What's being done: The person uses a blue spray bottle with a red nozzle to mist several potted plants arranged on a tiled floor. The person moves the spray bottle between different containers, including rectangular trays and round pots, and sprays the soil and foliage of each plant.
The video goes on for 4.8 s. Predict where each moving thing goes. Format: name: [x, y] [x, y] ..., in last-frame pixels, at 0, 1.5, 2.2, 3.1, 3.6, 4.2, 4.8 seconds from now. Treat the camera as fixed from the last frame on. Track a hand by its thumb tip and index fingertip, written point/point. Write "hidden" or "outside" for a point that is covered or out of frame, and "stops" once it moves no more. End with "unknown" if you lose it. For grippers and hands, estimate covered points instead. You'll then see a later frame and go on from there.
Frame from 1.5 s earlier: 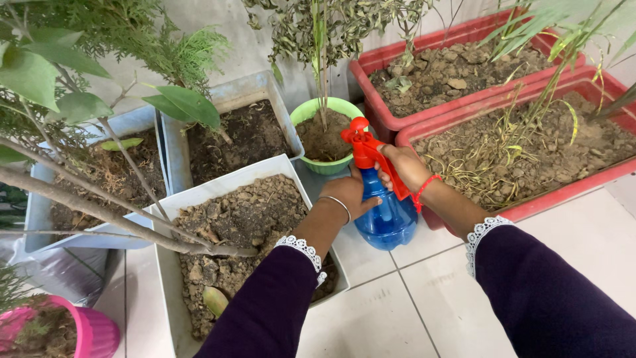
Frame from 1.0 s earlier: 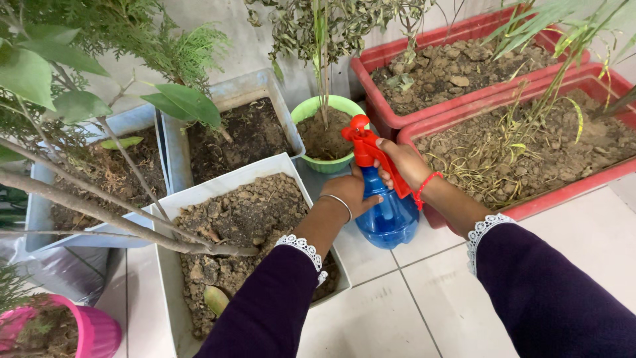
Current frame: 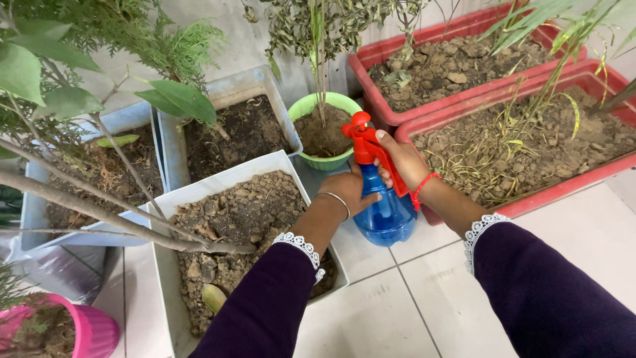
blue spray bottle with red pump top: [380, 193] [379, 193] [373, 196] [352, 199] [333, 203] stops
left hand: [379, 200]/[349, 164] [377, 200]/[348, 160] [353, 157]/[338, 133] [333, 75]/[330, 68] [371, 165]/[362, 154] [352, 161]/[347, 157] [352, 164]/[351, 153]
right hand: [383, 133]/[379, 163] [380, 133]/[377, 163] [371, 150]/[367, 174] [365, 150]/[357, 174] [329, 158]/[322, 171] [328, 167]/[321, 168] [327, 168]/[322, 168]

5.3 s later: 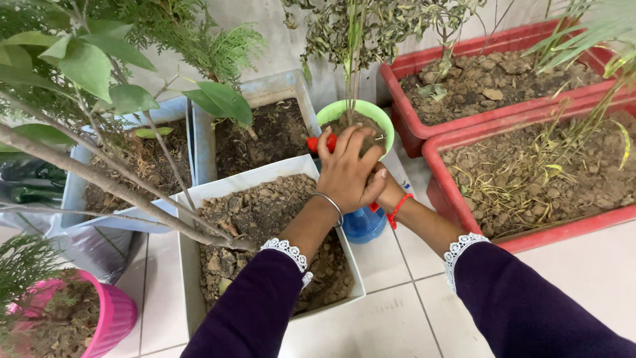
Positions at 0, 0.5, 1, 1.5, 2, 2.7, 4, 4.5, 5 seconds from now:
blue spray bottle with red pump top: [360, 213] [360, 212] [361, 212] [361, 214] [362, 213] [360, 213] [378, 211] [372, 215] [372, 215]
left hand: [383, 175]/[379, 154] [384, 173]/[379, 151] [384, 172]/[379, 145] [385, 173]/[376, 124] [387, 173]/[378, 126] [387, 175]/[378, 136] [407, 92]/[412, 81] [375, 160]/[370, 139] [370, 164]/[368, 145]
right hand: [354, 174]/[347, 167] [357, 171]/[347, 165] [357, 172]/[347, 170] [359, 172]/[352, 176] [359, 170]/[351, 178] [363, 168]/[357, 184] [397, 170]/[381, 193] [374, 170]/[364, 188] [373, 165]/[363, 189]

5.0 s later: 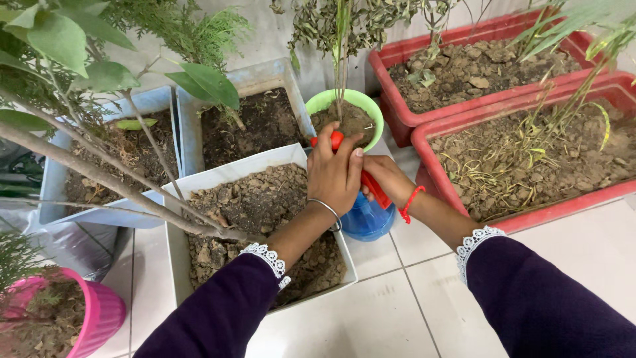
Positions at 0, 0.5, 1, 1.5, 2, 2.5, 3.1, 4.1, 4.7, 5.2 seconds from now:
left hand: [359, 153]/[357, 134] [365, 157]/[356, 135] [365, 156]/[362, 137] [359, 164]/[363, 139] [348, 174]/[361, 143] [353, 168]/[365, 143] [350, 172]/[365, 148] [354, 168]/[366, 147] [355, 177]/[363, 137] [376, 116]/[387, 78]
right hand: [363, 155]/[354, 178] [366, 160]/[360, 174] [368, 156]/[360, 174] [368, 152]/[361, 175] [369, 150]/[360, 175] [371, 153]/[361, 175] [373, 153]/[365, 177] [373, 158]/[368, 173] [372, 158]/[366, 175] [389, 161]/[375, 186]

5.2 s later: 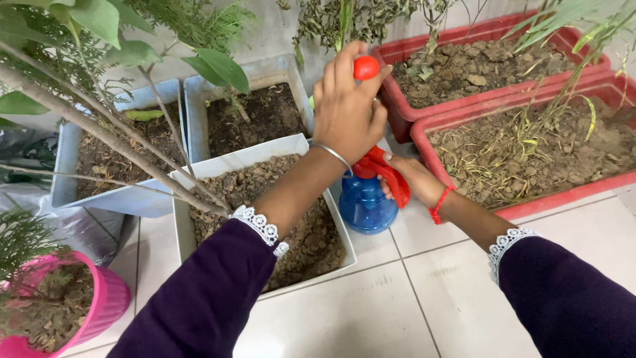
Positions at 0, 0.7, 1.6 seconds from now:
blue spray bottle with red pump top: [367, 194] [370, 225] [369, 231]
left hand: [376, 107]/[387, 69] [411, 168]/[395, 176] [367, 284]/[388, 215]
right hand: [389, 152]/[375, 178] [392, 183]/[382, 189] [371, 204]/[373, 224]

